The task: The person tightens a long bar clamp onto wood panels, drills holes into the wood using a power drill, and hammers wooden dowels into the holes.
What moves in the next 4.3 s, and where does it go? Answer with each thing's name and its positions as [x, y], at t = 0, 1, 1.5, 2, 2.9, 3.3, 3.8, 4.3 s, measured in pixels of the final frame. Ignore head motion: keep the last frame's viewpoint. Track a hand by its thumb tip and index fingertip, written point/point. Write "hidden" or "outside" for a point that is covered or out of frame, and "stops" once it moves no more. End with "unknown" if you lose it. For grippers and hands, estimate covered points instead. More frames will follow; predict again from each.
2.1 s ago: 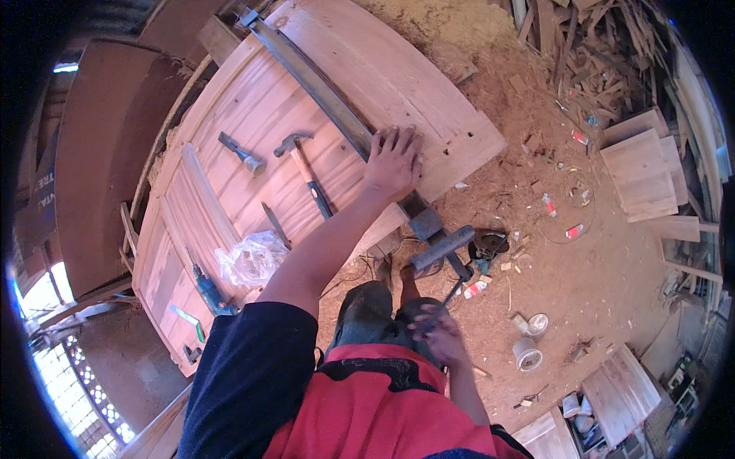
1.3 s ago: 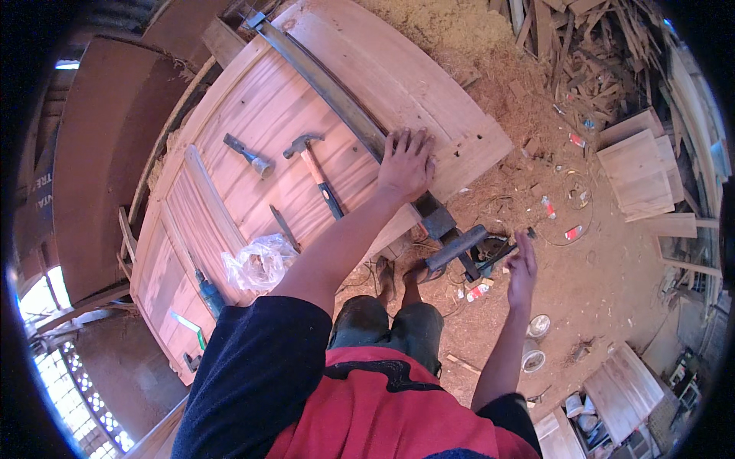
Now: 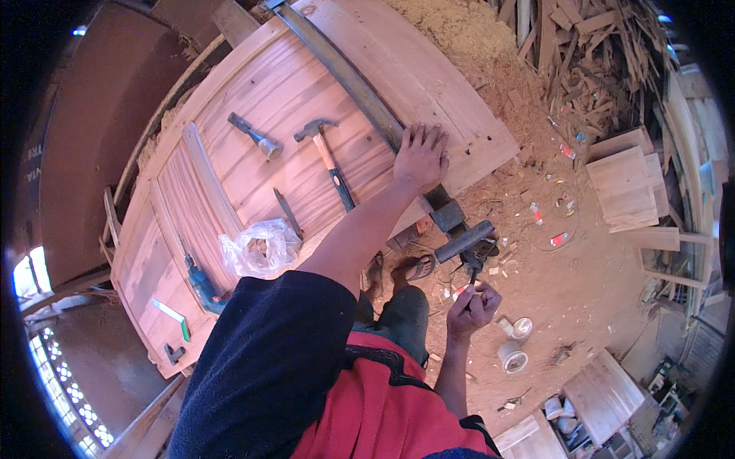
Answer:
bar clamp screw handle: [472, 283] [485, 258] [450, 284] [453, 276] [472, 287] [472, 286] [473, 282] [492, 266]
right hand: [471, 289]/[468, 299] [494, 215]/[497, 227] [444, 255]/[438, 256] [453, 268]/[442, 271] [472, 282]/[467, 298] [457, 298]/[460, 299] [470, 294]/[464, 295] [530, 246]/[522, 256]

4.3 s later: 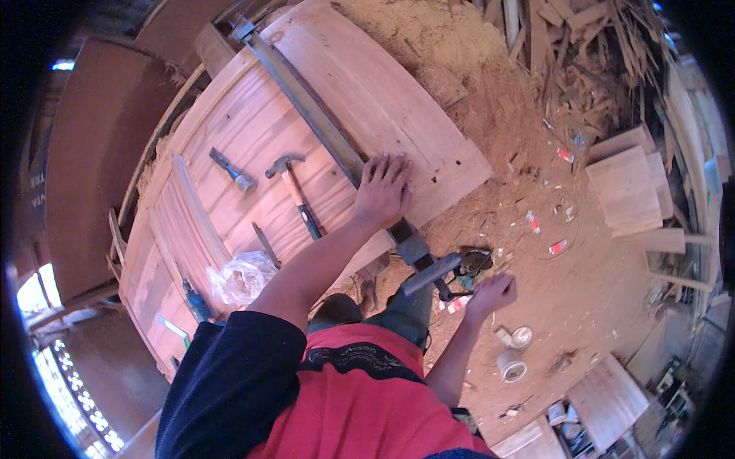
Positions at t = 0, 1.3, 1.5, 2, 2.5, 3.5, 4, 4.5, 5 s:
bar clamp screw handle: [465, 294] [364, 370] [366, 369] [361, 375] [360, 373] [481, 274] [446, 263] [446, 265] hidden
left hand: [407, 188]/[407, 163] [355, 215]/[368, 190] [360, 216]/[370, 188] [368, 215]/[372, 182] [376, 209]/[373, 172] [403, 198]/[405, 167] [420, 207]/[417, 177] [281, 90]/[282, 84] [262, 63]/[238, 54]
right hand: [506, 272]/[497, 283] [485, 315]/[477, 305] [487, 314]/[478, 305] [490, 312]/[480, 304] [488, 315]/[477, 307] [496, 273]/[491, 276] [520, 271]/[520, 273] [523, 280]/[524, 292] [363, 19]/[369, 16]

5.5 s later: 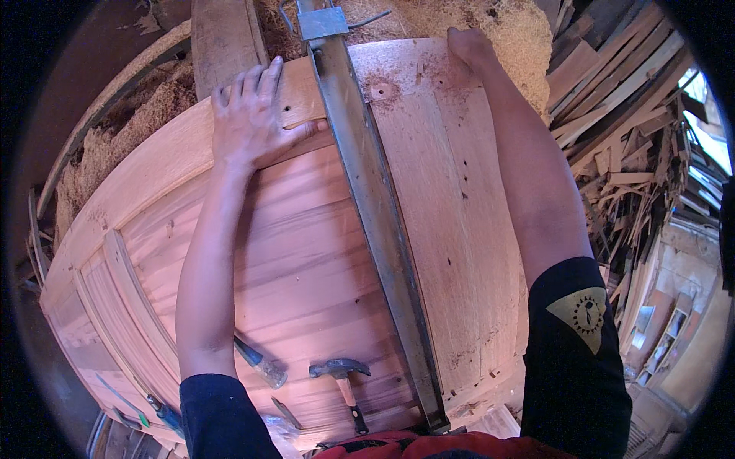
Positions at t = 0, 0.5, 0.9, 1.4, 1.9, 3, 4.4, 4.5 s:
left hand: [316, 124]/[278, 58] [318, 126]/[277, 57] [318, 126]/[278, 57] [316, 125]/[276, 56] [314, 123]/[276, 57] [304, 101]/[274, 58] [428, 435]/[430, 418] [425, 438]/[426, 422]
right hand: [451, 30]/[461, 39] [453, 29]/[461, 36] [450, 30]/[461, 37] [464, 32]/[463, 59] [465, 32]/[461, 54] [466, 30]/[454, 50] [456, 408]/[461, 400] [456, 408]/[461, 400]

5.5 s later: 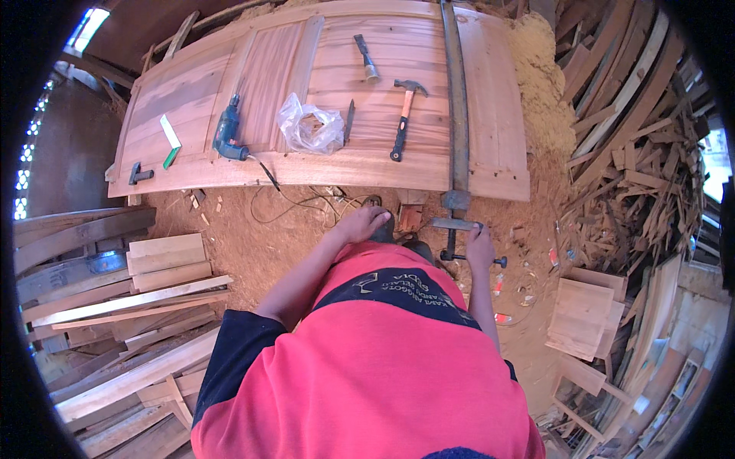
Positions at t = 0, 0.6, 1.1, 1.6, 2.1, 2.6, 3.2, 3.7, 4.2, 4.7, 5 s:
blue power drill: [227, 132] [227, 132] [227, 132] [249, 134] [508, 94] [564, 119] outside outside stops
left hand: [389, 216]/[385, 214] [256, 146]/[243, 154] [235, 145]/[236, 148] [270, 171]/[258, 160] [483, 190]/[465, 147] [536, 117]/[543, 98] outside outside outside stops
right hand: [475, 226]/[482, 228] [479, 231]/[487, 229] [477, 234]/[485, 234] [441, 202]/[448, 190] [469, 151]/[477, 137] [554, 155]/[548, 159] outside outside outside stops

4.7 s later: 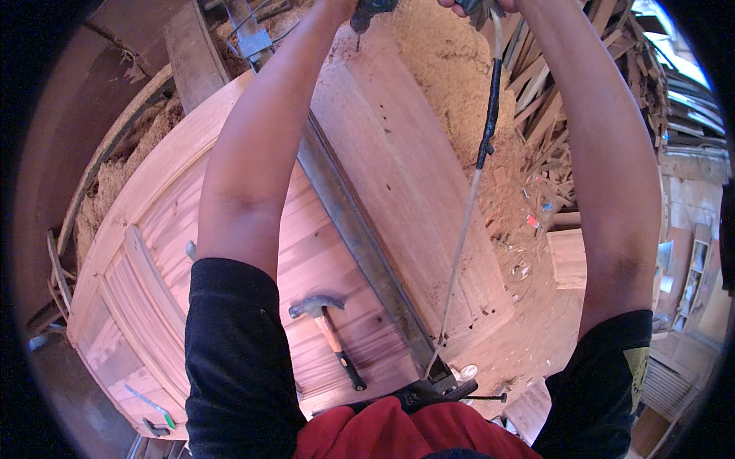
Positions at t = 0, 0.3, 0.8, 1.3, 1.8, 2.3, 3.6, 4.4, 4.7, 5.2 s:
blue power drill: [377, 6] [379, 5] [387, 0] [387, 1] [383, 11] [376, 16] outside outside [304, 4] [306, 10]
left hand: outside outside outside outside outside [358, 53]/[344, 44] [381, 177]/[365, 150] [383, 178]/[365, 150] stops
right hand: outside outside outside outside outside [389, 12]/[400, 20] outside outside/[344, 5] outside/[339, 10] [324, 5]/[339, 14]

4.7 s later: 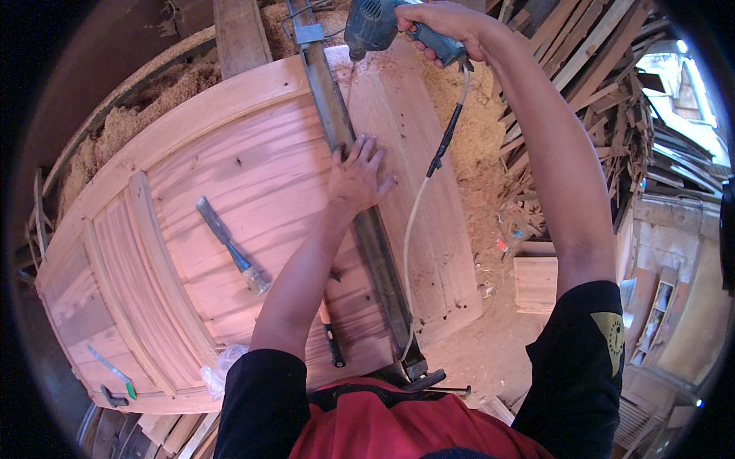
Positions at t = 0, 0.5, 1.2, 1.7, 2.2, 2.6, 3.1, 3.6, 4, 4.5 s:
blue power drill: [380, 21] [379, 25] [370, 40] outside [481, 409] [348, 408] [287, 388] [244, 336] [240, 315] [239, 324]
clear plastic bag of dowels: [223, 372] [223, 372] [223, 372] [223, 372] [223, 372] [223, 372] [241, 367] [245, 366] [239, 366] [227, 388]
left hand: [392, 176]/[381, 149] [392, 178]/[380, 150] [393, 178]/[380, 148] [394, 174]/[381, 147] [406, 353]/[420, 371] [321, 395]/[329, 390] [231, 357]/[232, 351] [234, 353]/[234, 347] [231, 354]/[228, 348] [186, 376]/[187, 371]
right hand: [396, 22]/[404, 34] [394, 26]/[402, 37] [385, 45]/[396, 58] outside/[476, 15] [578, 379]/[548, 353] [365, 405]/[373, 385] [331, 390]/[316, 381] [294, 345]/[269, 334] [289, 330]/[265, 315] [292, 334]/[282, 315]

